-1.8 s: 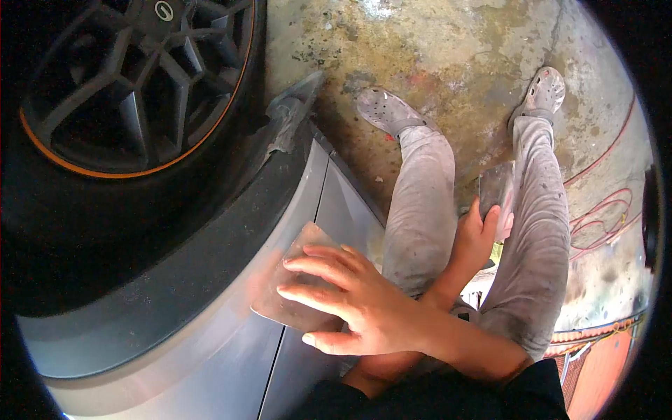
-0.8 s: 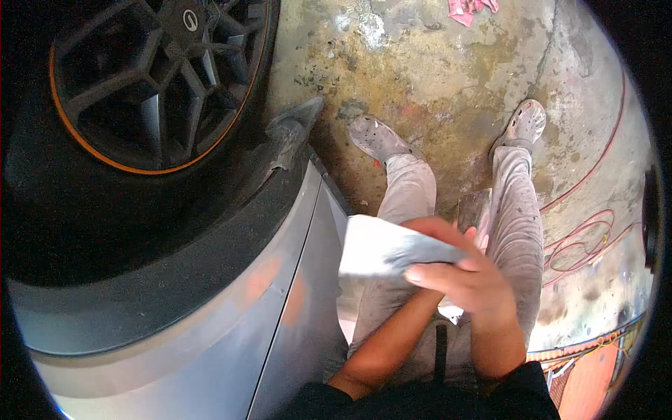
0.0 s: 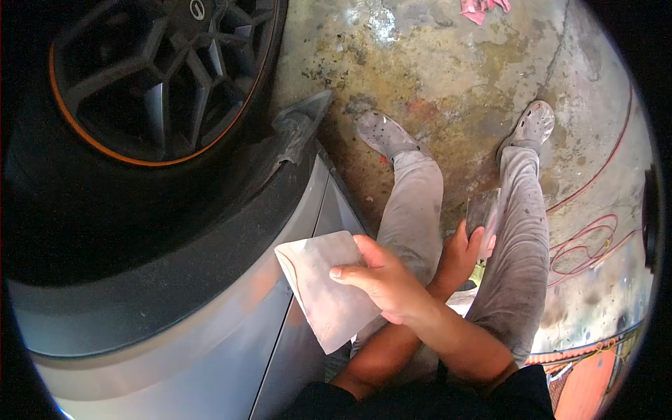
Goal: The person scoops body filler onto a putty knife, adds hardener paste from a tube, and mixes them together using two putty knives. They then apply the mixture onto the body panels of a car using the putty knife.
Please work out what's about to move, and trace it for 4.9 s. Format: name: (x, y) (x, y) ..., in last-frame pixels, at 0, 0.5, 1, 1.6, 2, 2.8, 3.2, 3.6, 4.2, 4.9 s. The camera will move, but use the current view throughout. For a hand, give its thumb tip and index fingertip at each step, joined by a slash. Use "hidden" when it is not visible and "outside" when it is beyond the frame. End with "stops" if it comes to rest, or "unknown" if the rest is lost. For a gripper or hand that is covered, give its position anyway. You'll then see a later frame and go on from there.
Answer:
metal putty knife: (330, 288) (341, 333) (615, 307) hidden hidden hidden hidden hidden (404, 350) (320, 297)
metal putty knife with pink filler: (483, 218) (483, 217) (517, 275) hidden hidden hidden hidden outside (474, 265) (466, 254)
left hand: (480, 230)/(472, 224) (478, 226)/(468, 220) (513, 283)/(503, 260) unknown
right hand: (332, 272)/(326, 252) (354, 317)/(336, 282) (605, 329)/(622, 311) unknown

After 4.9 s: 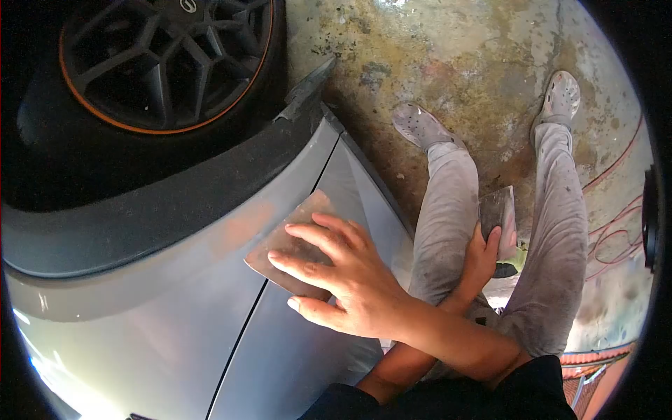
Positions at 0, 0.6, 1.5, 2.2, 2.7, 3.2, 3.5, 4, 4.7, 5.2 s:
metal putty knife: (299, 249) (305, 242) (295, 248) (293, 250) (304, 249) (296, 247) (304, 237) (307, 236) (298, 246) (313, 261)
right hand: (297, 303)/(275, 259) (310, 298)/(287, 256) (291, 308)/(269, 263) (290, 311)/(267, 265) (308, 307)/(281, 269) (294, 303)/(272, 262) (303, 292)/(283, 249) (311, 291)/(290, 248) (303, 305)/(281, 262) (321, 320)/(294, 279)

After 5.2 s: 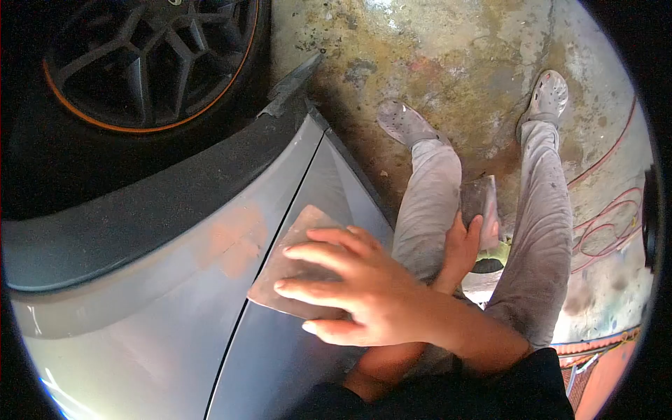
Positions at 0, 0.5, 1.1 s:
metal putty knife with pink filler: (479, 211) (510, 255) hidden
left hand: (479, 216)/(471, 210) (510, 264)/(497, 243) unknown

